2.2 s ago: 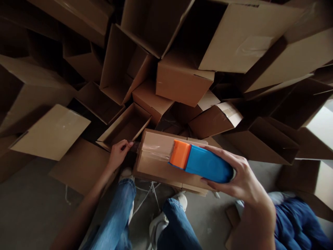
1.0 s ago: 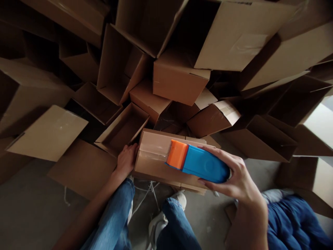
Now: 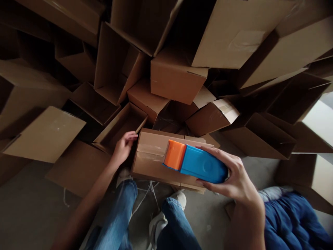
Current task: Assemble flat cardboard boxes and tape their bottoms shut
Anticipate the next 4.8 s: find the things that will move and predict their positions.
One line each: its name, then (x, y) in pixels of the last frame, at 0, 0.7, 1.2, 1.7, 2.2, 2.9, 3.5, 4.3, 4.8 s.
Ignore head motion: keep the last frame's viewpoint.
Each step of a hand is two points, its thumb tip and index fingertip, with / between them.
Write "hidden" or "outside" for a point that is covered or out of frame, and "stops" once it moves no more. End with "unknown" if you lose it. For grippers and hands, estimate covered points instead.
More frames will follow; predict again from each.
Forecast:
blue and orange tape dispenser: (195, 162) (195, 160) (225, 165) (306, 182) (255, 170) (225, 168) (215, 172) (218, 173) (218, 173)
long narrow cardboard box: (162, 160) (164, 163) (170, 156) (167, 152) (166, 153) (171, 153) (173, 157) stops
left hand: (133, 137)/(136, 132) (145, 126)/(144, 124) (145, 125)/(145, 131) (140, 124)/(140, 130) (140, 124)/(141, 130) (147, 126)/(145, 131) (147, 127)/(146, 132) stops
right hand: (195, 176)/(194, 147) (192, 174)/(189, 142) (226, 172)/(215, 143) (303, 184)/(284, 160) (259, 178)/(243, 154) (220, 171)/(216, 156) (202, 178)/(193, 172) (171, 132)/(168, 120) (156, 125)/(149, 108)

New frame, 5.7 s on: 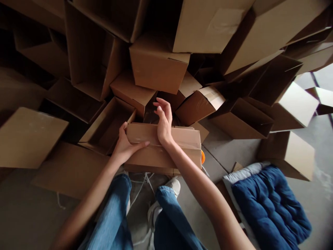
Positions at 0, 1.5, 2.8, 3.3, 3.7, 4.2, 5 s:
left hand: (147, 143)/(126, 122) (147, 141)/(134, 129) (135, 137)/(132, 125) (127, 138)/(128, 127) (128, 143)/(128, 128) (130, 144)/(129, 127) (135, 144)/(130, 128)
right hand: (159, 106)/(156, 99) (187, 144)/(187, 136) (195, 141)/(187, 134) stops

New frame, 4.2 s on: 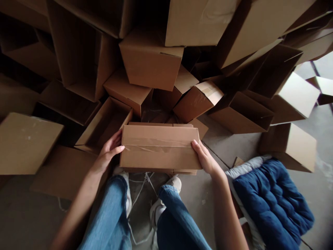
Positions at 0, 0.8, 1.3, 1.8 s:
left hand: (126, 145)/(125, 128) (131, 144)/(126, 128) (137, 143)/(126, 128) (153, 150)/(119, 121)

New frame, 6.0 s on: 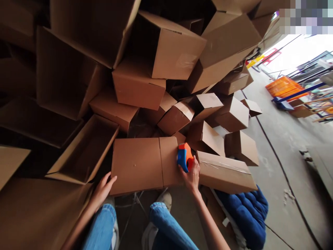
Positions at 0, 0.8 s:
left hand: (114, 175)/(113, 172) (124, 172)/(116, 159)

